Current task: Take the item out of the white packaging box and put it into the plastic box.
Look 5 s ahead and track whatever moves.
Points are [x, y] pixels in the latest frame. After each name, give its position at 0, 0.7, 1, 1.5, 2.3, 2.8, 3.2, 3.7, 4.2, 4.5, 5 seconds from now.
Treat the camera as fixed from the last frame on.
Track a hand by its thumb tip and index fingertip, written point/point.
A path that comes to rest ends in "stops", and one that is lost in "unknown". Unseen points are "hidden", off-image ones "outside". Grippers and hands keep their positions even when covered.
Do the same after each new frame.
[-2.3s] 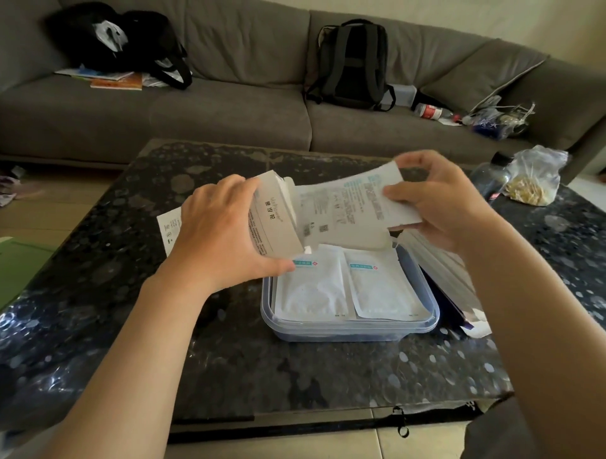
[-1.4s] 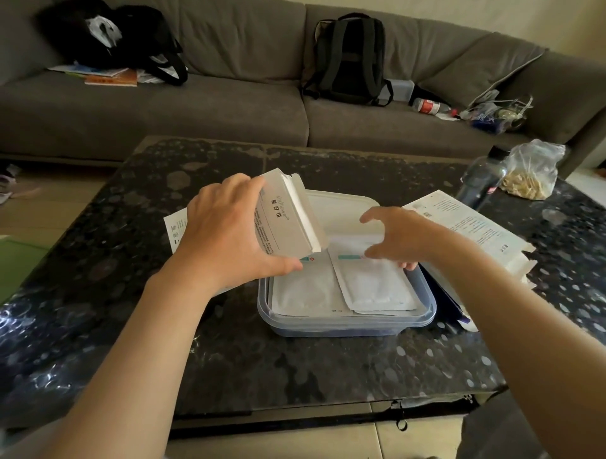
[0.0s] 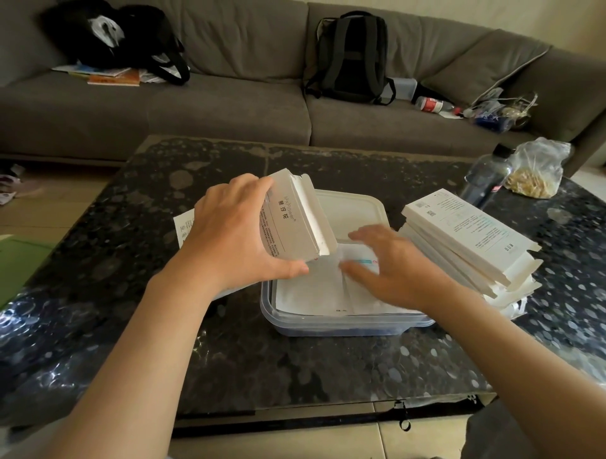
white cardboard packaging box: [276, 222] [276, 225] [276, 225] [271, 222] [254, 215] [234, 211] [227, 203] [239, 209] [251, 213] [251, 213] [267, 219]
white sachet with teal label: hidden hidden hidden [308, 206] [329, 177] [336, 211] [315, 264] [288, 283] stops
left hand: [311, 269]/[278, 180] [314, 274]/[289, 183] [313, 271]/[287, 181] [305, 269]/[276, 182] [289, 262]/[253, 178] [273, 253]/[230, 173] [269, 242]/[218, 173] [281, 247]/[234, 173] [290, 252]/[245, 176] [288, 254]/[244, 178] [301, 261]/[263, 182]
right hand: [337, 261]/[346, 235] [299, 224]/[308, 215] [305, 218]/[306, 218] [312, 201]/[321, 206] [358, 156]/[360, 153] [355, 182]/[355, 180] [321, 230]/[323, 224] [282, 278]/[291, 248] [272, 283]/[280, 244] [281, 269]/[289, 241] [284, 277]/[289, 240]

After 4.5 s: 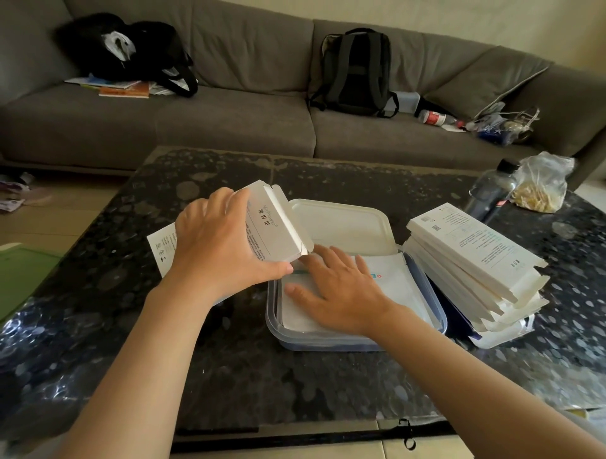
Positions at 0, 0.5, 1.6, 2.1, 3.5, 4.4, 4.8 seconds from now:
white cardboard packaging box: [259, 227] [274, 233] [298, 235] [282, 232] [285, 230] [291, 235] [291, 235]
white sachet with teal label: hidden hidden hidden [348, 223] [387, 296] stops
left hand: [295, 268]/[251, 192] [307, 276]/[271, 196] [332, 290]/[309, 190] [316, 284]/[291, 191] [317, 280]/[288, 188] [320, 286]/[294, 193] [320, 286]/[294, 194]
right hand: [287, 283]/[294, 254] [290, 291]/[295, 253] [308, 229]/[312, 208] [340, 219]/[341, 211] [375, 271]/[370, 234] [345, 290]/[350, 258] [342, 292]/[346, 258]

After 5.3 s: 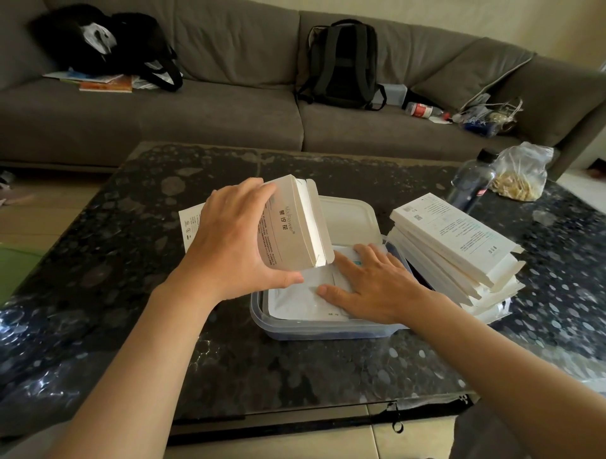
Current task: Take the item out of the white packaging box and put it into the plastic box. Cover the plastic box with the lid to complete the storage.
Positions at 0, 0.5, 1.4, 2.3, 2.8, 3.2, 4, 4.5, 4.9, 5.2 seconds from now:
white cardboard packaging box: [275, 227] [277, 228] [314, 224] [474, 218] [470, 225] stops
white plastic lid: [347, 221] [347, 221] [347, 221] [347, 221] [347, 221] [347, 221] [317, 210] [323, 162] [343, 240] [349, 275]
left hand: [305, 276]/[277, 185] [306, 279]/[283, 185] [341, 278]/[322, 180] [361, 287]/[357, 255] [364, 290]/[359, 256] [330, 219]/[323, 205] [282, 202]/[268, 192] [227, 145]/[252, 161] [257, 238]/[269, 223] [274, 271]/[281, 240]
right hand: [321, 285]/[329, 250] [340, 221]/[344, 228] [334, 221]/[339, 208] [508, 238]/[522, 237] [543, 244]/[558, 238] [370, 205]/[363, 194] [346, 210]/[362, 196] [408, 132]/[383, 153] [409, 231]/[395, 225] [394, 279]/[388, 248]

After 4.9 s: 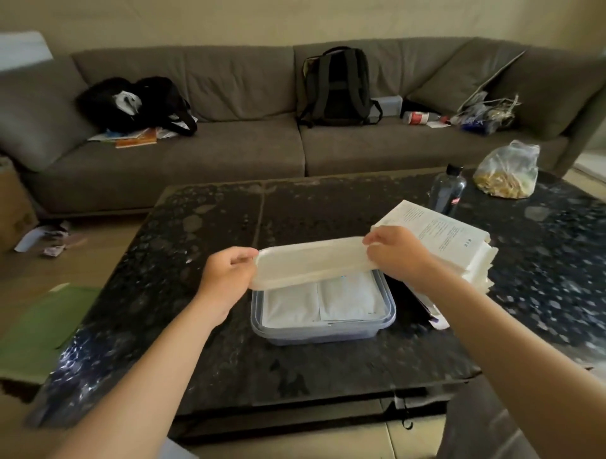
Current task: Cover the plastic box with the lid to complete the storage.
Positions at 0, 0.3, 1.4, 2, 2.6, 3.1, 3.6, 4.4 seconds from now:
white plastic lid: [312, 262] [321, 288] stops
left hand: [251, 265]/[260, 252] [266, 290]/[271, 265] [300, 284]/[280, 260] [323, 300]/[299, 261] [331, 300]/[312, 261] [334, 303]/[312, 262] [333, 301]/[311, 262] [277, 277]/[255, 257]
right hand: [371, 248]/[362, 244] [363, 289]/[361, 262] [345, 281]/[351, 257] [326, 291]/[336, 255] [326, 291]/[336, 253] [326, 291]/[337, 255] [326, 289]/[337, 255] [361, 270]/[371, 249]

